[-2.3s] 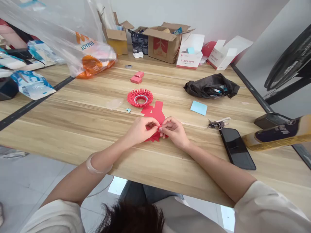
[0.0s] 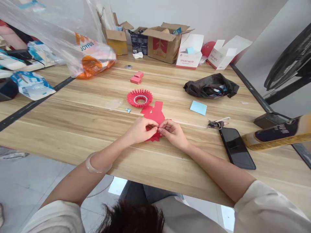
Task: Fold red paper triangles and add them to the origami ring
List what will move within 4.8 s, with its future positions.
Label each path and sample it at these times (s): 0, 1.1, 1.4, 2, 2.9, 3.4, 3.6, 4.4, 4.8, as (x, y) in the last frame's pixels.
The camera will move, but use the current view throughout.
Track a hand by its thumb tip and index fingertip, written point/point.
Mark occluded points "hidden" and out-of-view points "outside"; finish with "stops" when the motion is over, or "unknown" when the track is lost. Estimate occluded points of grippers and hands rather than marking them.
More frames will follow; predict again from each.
left hand: (157, 129)/(161, 132) (158, 130)/(159, 132) (157, 129)/(159, 129) (158, 129)/(159, 130) (157, 126)/(157, 127) (157, 125)/(158, 124) (158, 127)/(159, 127) (157, 128)/(154, 127) (159, 129)/(153, 128)

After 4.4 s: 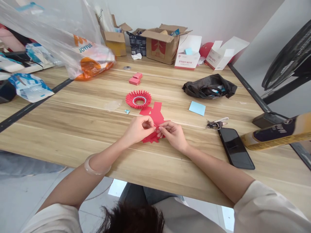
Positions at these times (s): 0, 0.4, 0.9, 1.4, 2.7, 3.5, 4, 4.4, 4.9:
left hand: (156, 129)/(153, 129) (157, 130)/(152, 130) (158, 129)/(155, 127) (158, 127)/(155, 125) (158, 129)/(156, 127) (156, 129)/(159, 128) stops
right hand: (159, 128)/(159, 129) (158, 130)/(159, 133) (159, 133)/(154, 133) (160, 131)/(155, 129) (161, 126)/(160, 129) (156, 133)/(157, 134) (158, 136)/(158, 134) (159, 135)/(157, 138) (158, 134)/(158, 136)

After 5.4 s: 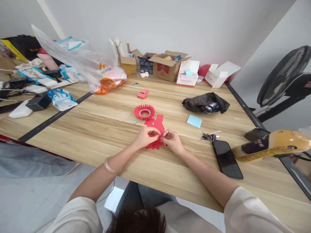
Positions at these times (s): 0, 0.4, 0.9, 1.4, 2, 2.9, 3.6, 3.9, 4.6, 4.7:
right hand: (160, 139)/(164, 138) (162, 136)/(161, 134) (163, 136)/(161, 136) (162, 135)/(160, 136) (162, 134)/(161, 137) (162, 139)/(157, 138) (161, 136)/(160, 139) stops

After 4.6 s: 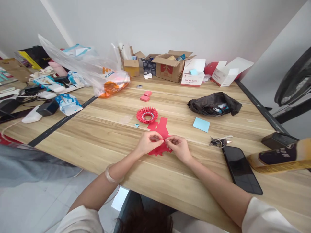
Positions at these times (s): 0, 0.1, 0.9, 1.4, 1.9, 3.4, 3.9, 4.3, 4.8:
right hand: (166, 141)/(166, 143) (166, 140)/(166, 143) (166, 142)/(162, 140) (166, 141)/(164, 136) (167, 139)/(164, 140) (167, 140)/(167, 143) (167, 141)/(167, 143) (166, 141)/(166, 143) (165, 143)/(165, 145)

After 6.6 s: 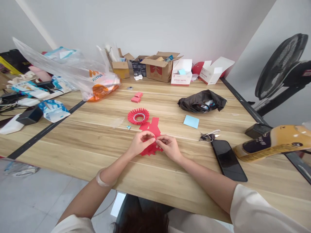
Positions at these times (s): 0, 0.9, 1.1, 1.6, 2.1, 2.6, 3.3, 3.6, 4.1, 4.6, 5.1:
right hand: (156, 141)/(155, 142) (160, 140)/(157, 140) (160, 140)/(157, 141) (158, 139)/(157, 136) (157, 139)/(156, 141) (157, 141)/(157, 142) (156, 141)/(156, 139) (155, 142)/(154, 144) stops

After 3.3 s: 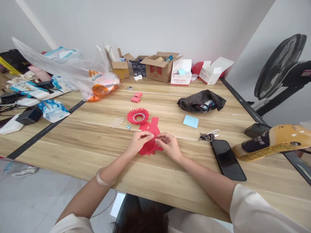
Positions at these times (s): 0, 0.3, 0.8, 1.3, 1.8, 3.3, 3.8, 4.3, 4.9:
left hand: (155, 137)/(154, 138) (157, 140)/(157, 140) (156, 142)/(157, 140) (155, 141)/(155, 141) (154, 140)/(153, 141) (148, 133)/(148, 133) unknown

